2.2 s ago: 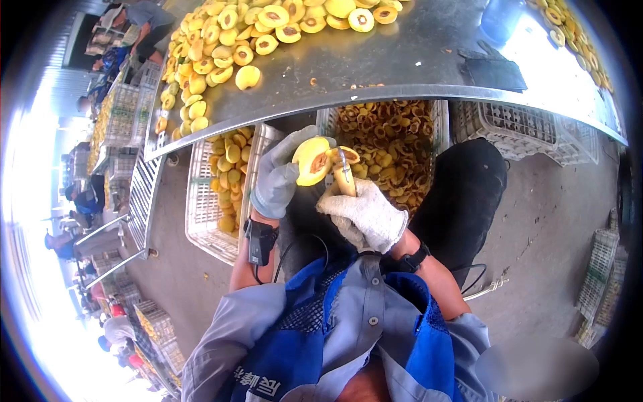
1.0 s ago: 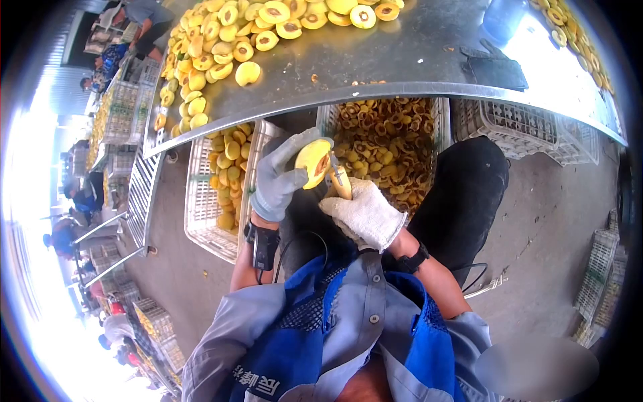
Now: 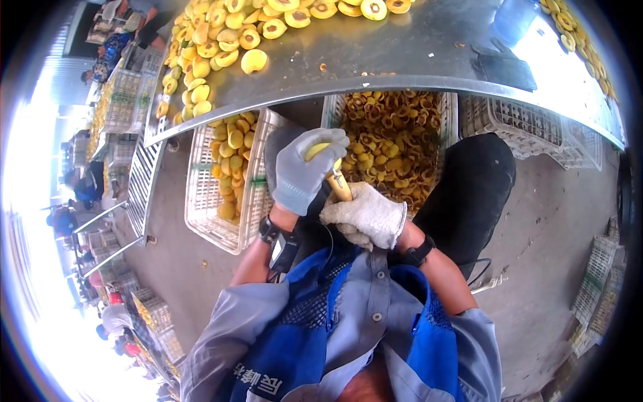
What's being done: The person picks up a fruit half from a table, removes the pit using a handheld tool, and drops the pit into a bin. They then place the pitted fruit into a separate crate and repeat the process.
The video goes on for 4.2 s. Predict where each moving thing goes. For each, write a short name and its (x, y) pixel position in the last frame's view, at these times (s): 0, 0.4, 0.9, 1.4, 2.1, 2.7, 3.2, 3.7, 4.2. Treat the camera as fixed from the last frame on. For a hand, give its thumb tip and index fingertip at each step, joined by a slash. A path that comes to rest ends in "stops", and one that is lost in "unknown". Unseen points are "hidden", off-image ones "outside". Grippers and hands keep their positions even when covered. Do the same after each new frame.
wooden-handled pitting tool: (338, 184) (337, 192) (332, 197) (336, 191) (340, 168) (340, 169) (348, 169) (346, 174) (341, 185)
yellow peach half: (321, 155) (325, 162) (331, 172) (311, 162) hidden hidden hidden hidden hidden
yellow peach half: (202, 108) (202, 108) (202, 108) (202, 108) (228, 106) (264, 106) (316, 151) (320, 150) (323, 158)
left hand: (335, 149)/(337, 135) (339, 157)/(342, 147) (334, 155)/(341, 149) (295, 144)/(319, 132) (210, 101)/(199, 105) (245, 117)/(265, 81) (320, 158)/(320, 114) (323, 155)/(319, 120) (330, 164)/(322, 131)
right hand: (324, 215)/(332, 219) (325, 223)/(333, 225) (324, 230)/(331, 230) (321, 225)/(323, 227) (322, 190)/(321, 189) (323, 187)/(334, 173) (334, 187)/(338, 180) (332, 199)/(335, 204) (325, 209)/(331, 206)

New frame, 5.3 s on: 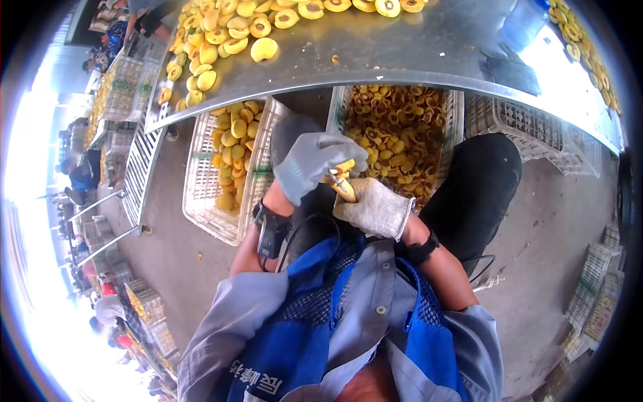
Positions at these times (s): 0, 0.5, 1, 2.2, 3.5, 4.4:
wooden-handled pitting tool: (343, 188) (341, 181) (347, 186) (342, 161) (354, 178) (340, 187)
yellow peach half: (342, 166) (340, 151) (277, 129) hidden hidden hidden
yellow peach half: (194, 97) (194, 97) hidden (233, 91) (340, 150) (347, 166)
left hand: (355, 148)/(361, 148) (331, 126)/(349, 124) (283, 114)/(287, 104) (222, 96)/(229, 73) (354, 162)/(343, 127) (342, 167)/(354, 151)
right hand: (336, 208)/(341, 209) (329, 213)/(336, 215) (329, 220)/(330, 219) (325, 181)/(329, 181) (333, 191)/(332, 191) (333, 208)/(333, 203)

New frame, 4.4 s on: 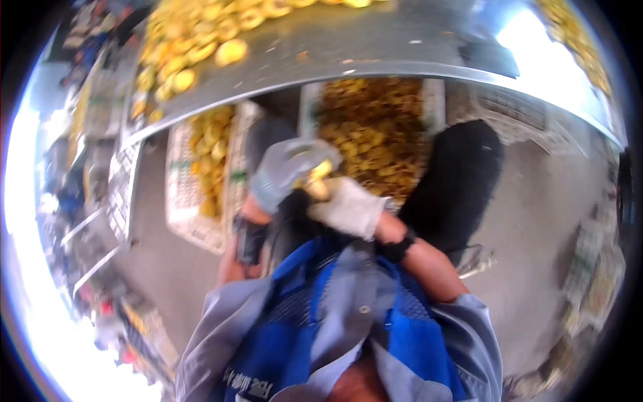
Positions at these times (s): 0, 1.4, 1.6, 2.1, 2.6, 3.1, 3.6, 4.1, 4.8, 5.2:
wooden-handled pitting tool: (318, 189) (321, 190) (324, 192) (327, 194) (327, 194) (321, 191) (329, 194) (332, 195) (324, 183) (326, 181)
yellow peach half: (320, 171) (362, 188) (363, 187) (357, 186) (363, 188) (368, 191) (366, 190) (371, 191) (328, 160) (297, 133)
left hand: (316, 170)/(327, 152) (333, 159)/(339, 165) (329, 155)/(340, 161) (318, 154)/(328, 151) (331, 155)/(335, 153) (336, 165)/(339, 161) (334, 157)/(339, 157) (341, 152)/(342, 157) (314, 127)/(337, 131) (277, 104)/(307, 104)
right hand: (311, 211)/(311, 205) (318, 224)/(323, 221) (321, 226)/(329, 224) (319, 230)/(328, 226) (321, 230)/(332, 228) (317, 222)/(330, 222) (320, 232)/(330, 226) (323, 225)/(339, 229) (313, 207)/(323, 212) (308, 204)/(313, 202)

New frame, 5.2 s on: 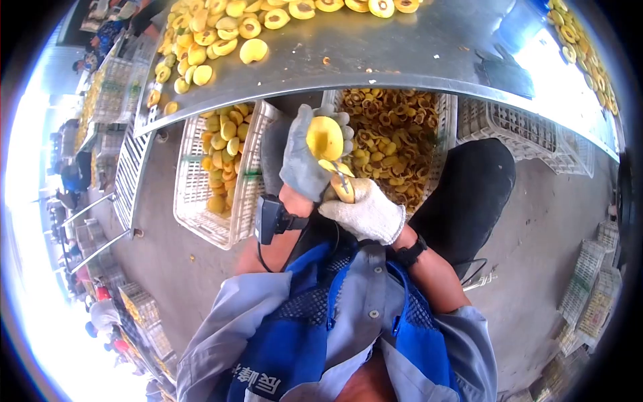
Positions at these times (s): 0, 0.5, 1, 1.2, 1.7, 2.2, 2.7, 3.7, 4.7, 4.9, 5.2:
wooden-handled pitting tool: (343, 187) (348, 171) (354, 161) (355, 158) (365, 162) (359, 172) (355, 181) (351, 189) (341, 158) (335, 154) (335, 166)
yellow peach half: (253, 51) (253, 51) (261, 42) (301, 76) (352, 139) (352, 145) (343, 147) (348, 155) hidden hidden hidden
yellow peach half: hidden hidden hidden hidden hidden hidden hidden hidden hidden (217, 72) (260, 65)
yellow peach half: hidden hidden hidden hidden hidden hidden hidden hidden hidden (229, 67) (290, 54)
yellow peach half: (202, 74) (202, 74) (202, 74) (202, 74) (202, 74) (202, 74) (202, 74) (202, 74) (205, 72) (245, 70) (302, 68)
left hand: (302, 107)/(329, 110) (231, 88)/(220, 77) (264, 37)/(260, 31) (298, 66)/(307, 57) (348, 134)/(352, 106) (347, 144)/(352, 113) (359, 167)/(354, 120) (320, 132)/(354, 119) (198, 71)/(184, 72) (231, 81)/(225, 61) (262, 72)/(261, 51)
right hand: (323, 208)/(328, 207) (330, 185)/(334, 185) (335, 176)/(339, 174) (336, 174)/(341, 171) (347, 178)/(350, 176) (344, 196)/(350, 197) (338, 197)/(340, 197) (334, 220)/(336, 221) (319, 173)/(322, 174) (316, 172)/(319, 175) (317, 185)/(320, 185)

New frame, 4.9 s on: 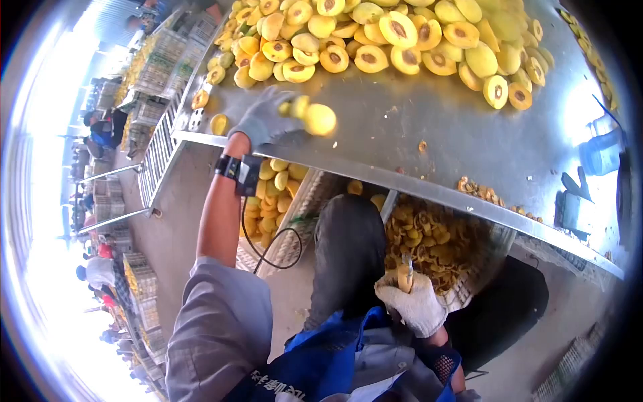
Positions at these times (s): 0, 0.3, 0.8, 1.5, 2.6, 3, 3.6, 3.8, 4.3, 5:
wooden-handled pitting tool: (405, 274) (402, 290) (417, 293) (427, 310) (413, 308) (413, 317) stops
yellow peach half: (284, 108) (343, 124) (412, 260) (431, 309) (413, 306) (408, 307) (403, 312) (402, 313) (404, 310) (400, 316)
yellow peach half: (300, 107) (382, 121) stops
yellow peach half: (320, 119) (392, 146) stops
left hand: (299, 125)/(296, 95) (343, 135)/(347, 105) (397, 263)/(416, 227) (420, 342)/(436, 266) (423, 316)/(439, 282) (420, 315)/(433, 287) (415, 318)/(427, 292) (413, 319)/(428, 297) (417, 322)/(424, 285) (412, 326)/(423, 299)
right hand: (381, 290)/(382, 289) (379, 305)/(381, 302) (399, 309)/(404, 294) (399, 328)/(402, 330) (394, 319)/(394, 310) (390, 330)/(390, 325) (387, 323)/(387, 314) (386, 333)/(387, 328) (392, 326)/(392, 312) (390, 319)/(389, 311)

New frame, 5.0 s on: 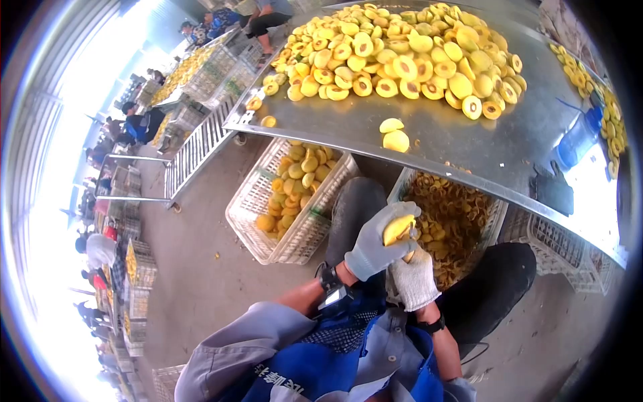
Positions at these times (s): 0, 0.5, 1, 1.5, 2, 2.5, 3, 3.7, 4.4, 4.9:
wooden-handled pitting tool: (408, 253) (397, 265) (388, 274) (381, 277) (384, 272) (409, 256) (408, 241) (417, 233) (398, 244) (395, 251)
yellow peach half: (399, 229) (391, 238) (385, 252) (382, 249) (387, 242) (312, 176) hidden hidden hidden hidden
yellow peach half: (391, 125) (391, 125) (391, 125) (391, 125) (391, 125) (391, 125) (396, 124) (414, 205) (402, 227) (402, 231)
left hand: (409, 243)/(414, 210) (399, 253)/(409, 226) (386, 270)/(401, 248) (395, 261)/(399, 253) (400, 255)/(407, 253) (327, 177)/(322, 167) (404, 127)/(398, 110) (419, 212)/(423, 177) (419, 211)/(427, 222) (402, 195)/(413, 222)
right hand: (391, 252)/(390, 245) (376, 268)/(374, 265) (369, 287)/(371, 285) (362, 297)/(366, 293) (365, 294)/(370, 291) (384, 278)/(384, 280) (384, 256)/(384, 258) (401, 240)/(405, 236) (382, 259)/(385, 260) (376, 272)/(380, 273)

